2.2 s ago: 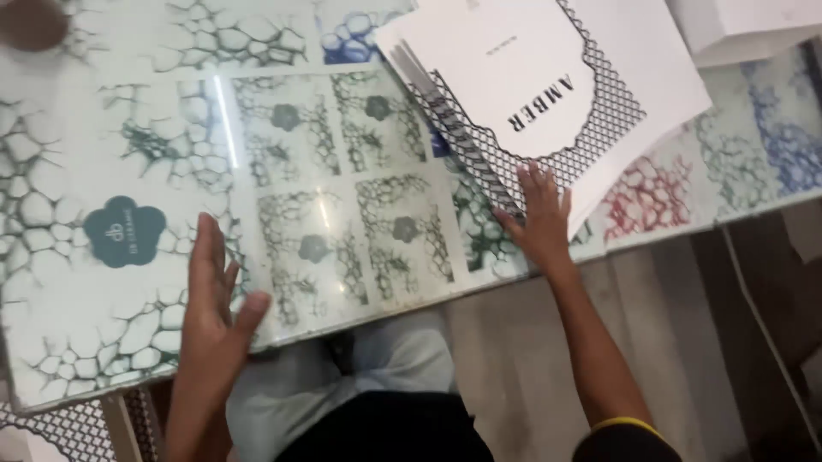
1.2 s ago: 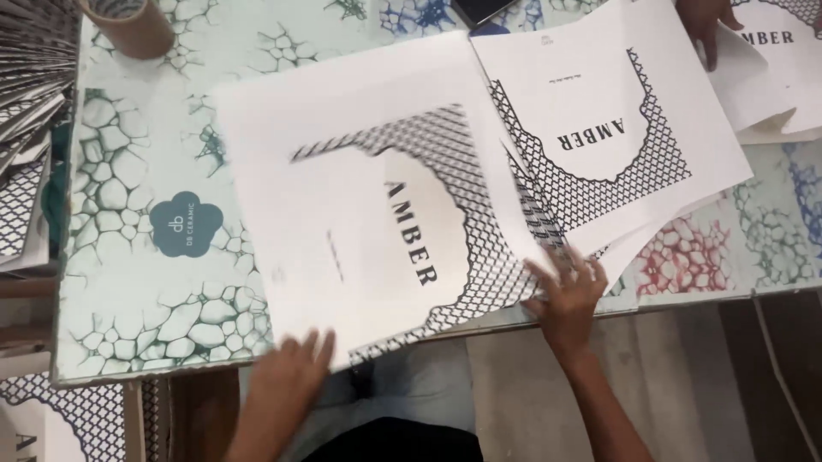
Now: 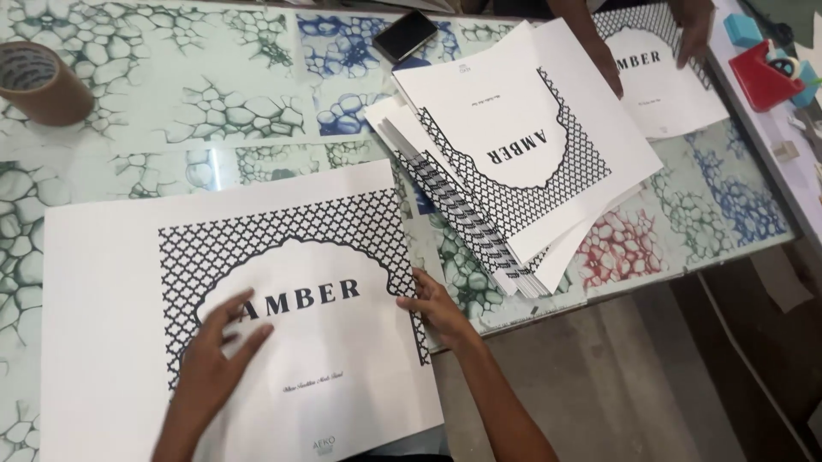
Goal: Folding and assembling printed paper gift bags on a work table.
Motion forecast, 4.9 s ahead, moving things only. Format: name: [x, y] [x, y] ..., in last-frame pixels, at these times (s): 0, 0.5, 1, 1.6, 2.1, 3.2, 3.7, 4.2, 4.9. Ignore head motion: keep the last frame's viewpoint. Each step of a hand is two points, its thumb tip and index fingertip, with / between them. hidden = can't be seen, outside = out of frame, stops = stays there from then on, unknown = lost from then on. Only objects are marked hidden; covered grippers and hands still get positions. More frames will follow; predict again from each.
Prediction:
white AMBER printed paper bag: [244, 327] [250, 348] [262, 356] [260, 332] [265, 338] [258, 329] [258, 327] [258, 326] [241, 343]
left hand: [265, 330]/[246, 293] [183, 250]/[187, 209] [205, 259]/[209, 249] [266, 305]/[276, 251] [178, 274]/[165, 240] [178, 307]/[155, 253] [172, 296]/[139, 254] [170, 292]/[138, 248] [439, 387]/[462, 332]
right hand: [398, 302]/[403, 270] [396, 296]/[405, 258] [351, 214]/[340, 203] [334, 267]/[331, 221] [342, 242]/[337, 215] [327, 261]/[331, 217] [327, 254]/[333, 213] [331, 252]/[339, 212] [322, 260]/[329, 219]

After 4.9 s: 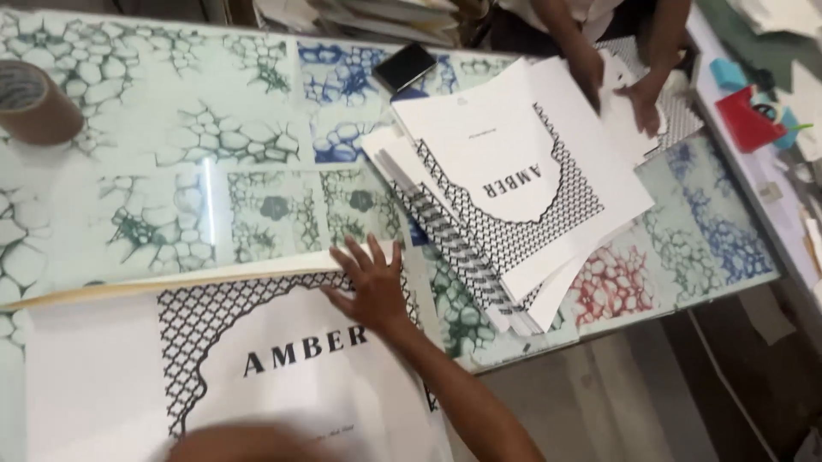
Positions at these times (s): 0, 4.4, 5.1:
white AMBER printed paper bag: [238, 375] [250, 230] [385, 209]
left hand: [496, 455]/[509, 393] [236, 419]/[235, 315] [334, 264]/[332, 171]
right hand: [325, 290]/[335, 249] [421, 269]/[470, 245] [407, 355]/[445, 244]

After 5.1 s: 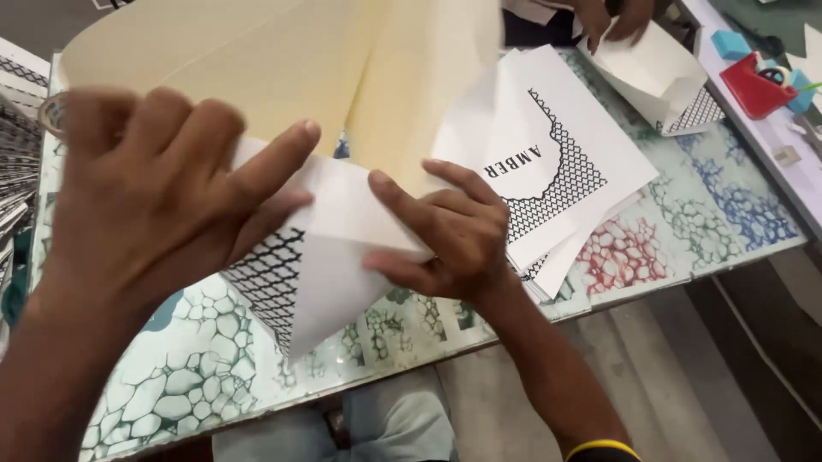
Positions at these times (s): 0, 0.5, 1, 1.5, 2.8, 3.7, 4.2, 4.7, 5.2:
white AMBER printed paper bag: [327, 154] [324, 153] [377, 174] [383, 195] [420, 178] [267, 186] [266, 156] [143, 171] [152, 210]
left hand: [292, 210]/[279, 127] [343, 284]/[302, 277] [73, 233]/[112, 145] [50, 214]/[88, 178] [422, 329]/[314, 311] [215, 332]/[123, 182] [255, 239]/[190, 239] [309, 137]/[309, 111] [272, 265]/[139, 189]
right hand: [361, 281]/[384, 179] [369, 327]/[393, 292] [361, 379]/[382, 352] [353, 420]/[385, 392] [411, 360]/[429, 330] [447, 356]/[447, 329] [464, 203]/[499, 153] [606, 161]/[487, 107] [208, 262]/[224, 114]

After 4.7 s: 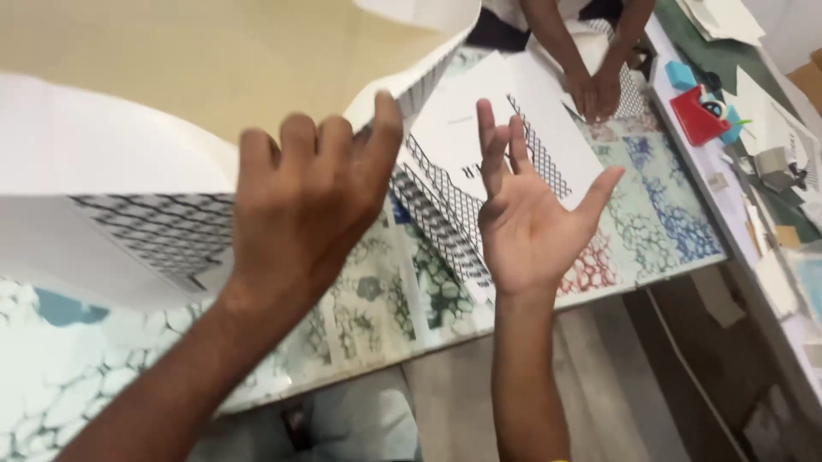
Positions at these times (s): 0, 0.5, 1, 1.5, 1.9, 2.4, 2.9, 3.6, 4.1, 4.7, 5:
white AMBER printed paper bag: [193, 135] [219, 177] [244, 204] [317, 179] [275, 163] [309, 152] [117, 248] [221, 338] [227, 315] [234, 307] [244, 318]
left hand: [360, 118]/[365, 91] [326, 243]/[211, 153] [286, 345]/[184, 377] [321, 394]/[307, 145] [253, 289]/[266, 162] [273, 335]/[245, 307] outside [184, 201]/[149, 224] [158, 220]/[120, 177] [136, 232]/[91, 185] [136, 238]/[78, 200]
right hand: [633, 170]/[522, 106] [242, 235]/[288, 85] [294, 241]/[304, 119] [321, 297]/[360, 211] [383, 256]/[413, 201] [366, 247]/[383, 207] [282, 74]/[289, 35] [323, 186]/[343, 196] [323, 191]/[342, 164] [320, 194]/[341, 164] [327, 196]/[346, 168]

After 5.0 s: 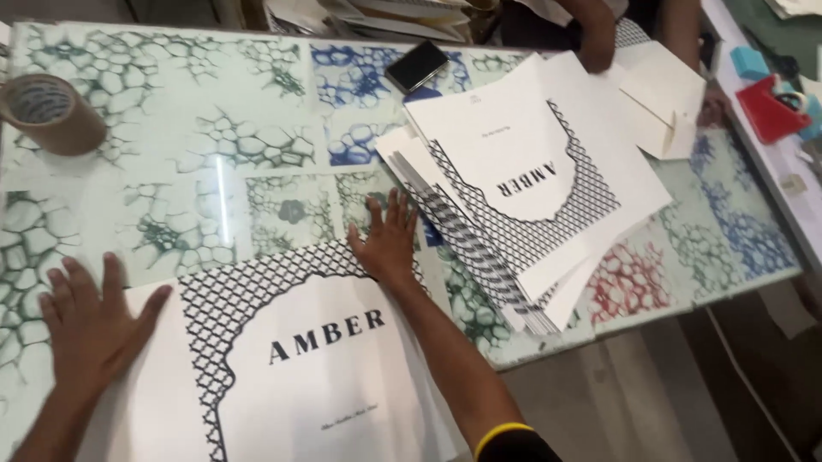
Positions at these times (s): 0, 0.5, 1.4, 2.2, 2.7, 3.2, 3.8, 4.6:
white AMBER printed paper bag: [276, 366] [271, 368] [311, 361] [284, 334] [272, 351] [287, 325] [284, 330] [281, 309]
left hand: [164, 292]/[104, 254] [156, 329]/[89, 304] [273, 392]/[151, 357] [163, 359]/[124, 337] [167, 319]/[122, 285] [174, 272]/[143, 230] [178, 271]/[112, 238] [155, 421]/[98, 402]
right hand: [353, 229]/[372, 199] [355, 229]/[375, 203] [205, 280]/[222, 261] [332, 260]/[354, 201] [342, 274]/[368, 223] [348, 234]/[373, 177] [366, 303]/[392, 248] [381, 312]/[423, 264]

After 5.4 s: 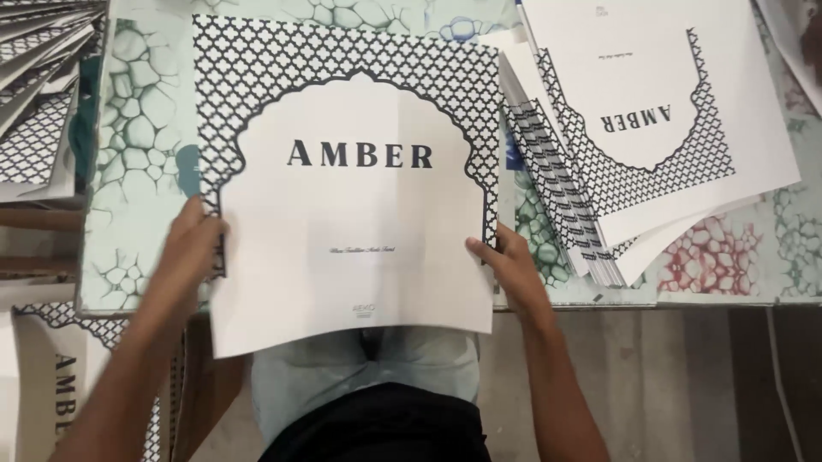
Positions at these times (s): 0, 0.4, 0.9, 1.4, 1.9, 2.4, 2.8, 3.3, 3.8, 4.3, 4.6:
white AMBER printed paper bag: [349, 186] [358, 183] [354, 185] [356, 180] [324, 175] [370, 176] [363, 193] [377, 198] [378, 217] [304, 191] [384, 165]
left hand: [227, 223]/[227, 208] [296, 212]/[260, 168] [309, 164]/[281, 113] [305, 91]/[287, 51] [285, 299]/[260, 263] [379, 270]/[334, 220] [383, 275]/[333, 221] [324, 265]/[270, 215] [278, 285]/[247, 252] [157, 268]/[115, 240] [234, 248]/[204, 227]
right hand: [467, 244]/[468, 237] [440, 222]/[473, 175] [395, 127]/[424, 71] [394, 122]/[411, 64] [414, 133]/[440, 90] [439, 291]/[471, 240] [369, 184]/[375, 104] [369, 186]/[385, 127] [390, 310]/[351, 293] [569, 217]/[558, 146] [466, 12]/outside

